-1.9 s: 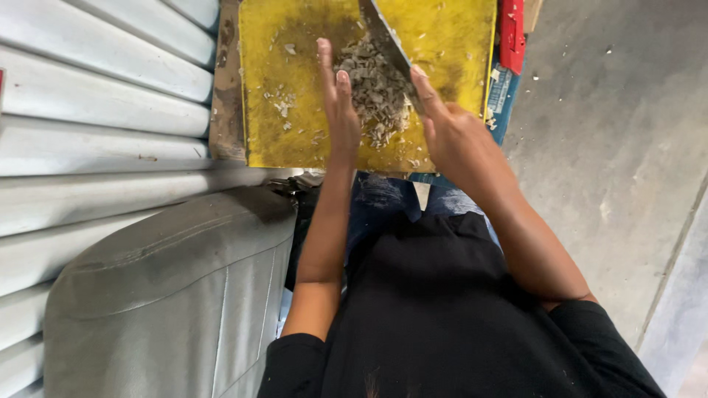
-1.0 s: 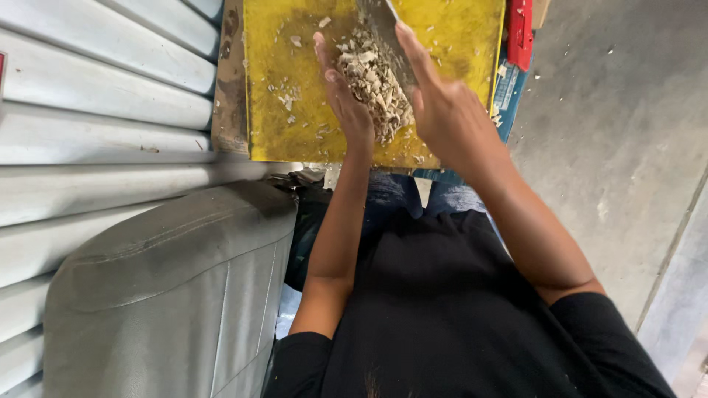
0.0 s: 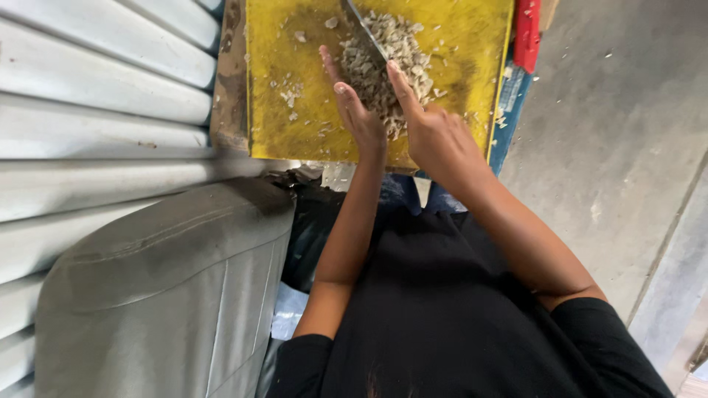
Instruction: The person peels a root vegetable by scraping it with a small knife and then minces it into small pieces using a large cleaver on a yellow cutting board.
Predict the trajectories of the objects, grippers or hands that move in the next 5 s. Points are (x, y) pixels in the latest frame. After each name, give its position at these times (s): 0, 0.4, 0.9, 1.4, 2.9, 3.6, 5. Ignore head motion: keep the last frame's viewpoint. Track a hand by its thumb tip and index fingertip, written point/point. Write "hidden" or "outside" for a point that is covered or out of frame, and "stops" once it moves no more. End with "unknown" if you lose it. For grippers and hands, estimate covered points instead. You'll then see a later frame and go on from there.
large steel cleaver: (367, 38) (357, 42) (393, 40) (388, 41) (422, 33) (412, 38) (430, 75)
pile of minced root vegetable: (388, 71) (388, 71) (385, 85) (394, 76) (394, 76) (394, 76) (378, 75)
left hand: (340, 88)/(326, 51) (330, 89)/(319, 49) (327, 77)/(324, 30) (323, 86)/(313, 34) (350, 73)/(333, 27) (340, 79)/(317, 45) (314, 51)/(305, 13)
right hand: (424, 118)/(398, 58) (418, 121)/(386, 65) (428, 109)/(420, 51) (435, 122)/(422, 63) (453, 100)/(448, 38) (442, 113)/(438, 53) (451, 123)/(453, 70)

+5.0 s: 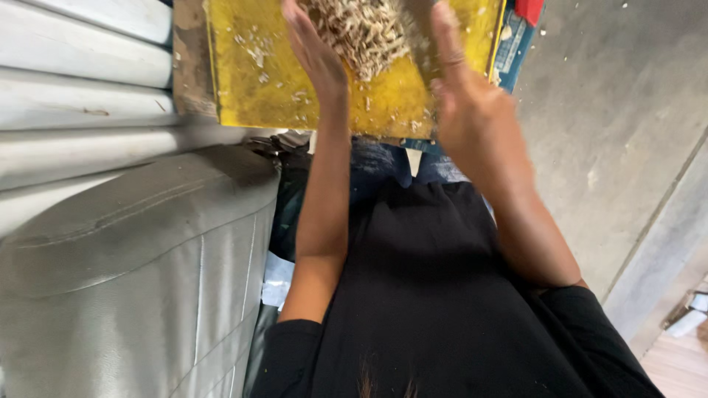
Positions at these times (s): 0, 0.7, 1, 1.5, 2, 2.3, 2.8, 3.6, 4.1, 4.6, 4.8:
large steel cleaver: (420, 27) outside outside outside outside outside outside outside outside outside outside
pile of minced root vegetable: (361, 29) (366, 5) (371, 7) (368, 10) (367, 12) (373, 8) (374, 9) (366, 19) (366, 15) (375, 16) (374, 19)
left hand: outside (298, 26)/outside (293, 23)/outside (309, 13)/outside (316, 18)/outside (318, 16)/outside (315, 13)/outside (323, 12)/outside (322, 18)/outside (317, 27)/outside (324, 27)/outside
right hand: (443, 86)/(447, 19) (412, 75)/outside (409, 82)/outside (422, 53)/outside (416, 62)/outside (418, 67)/outside (419, 73)/outside (428, 57)/outside (426, 63)/outside (422, 74)/outside (433, 64)/outside

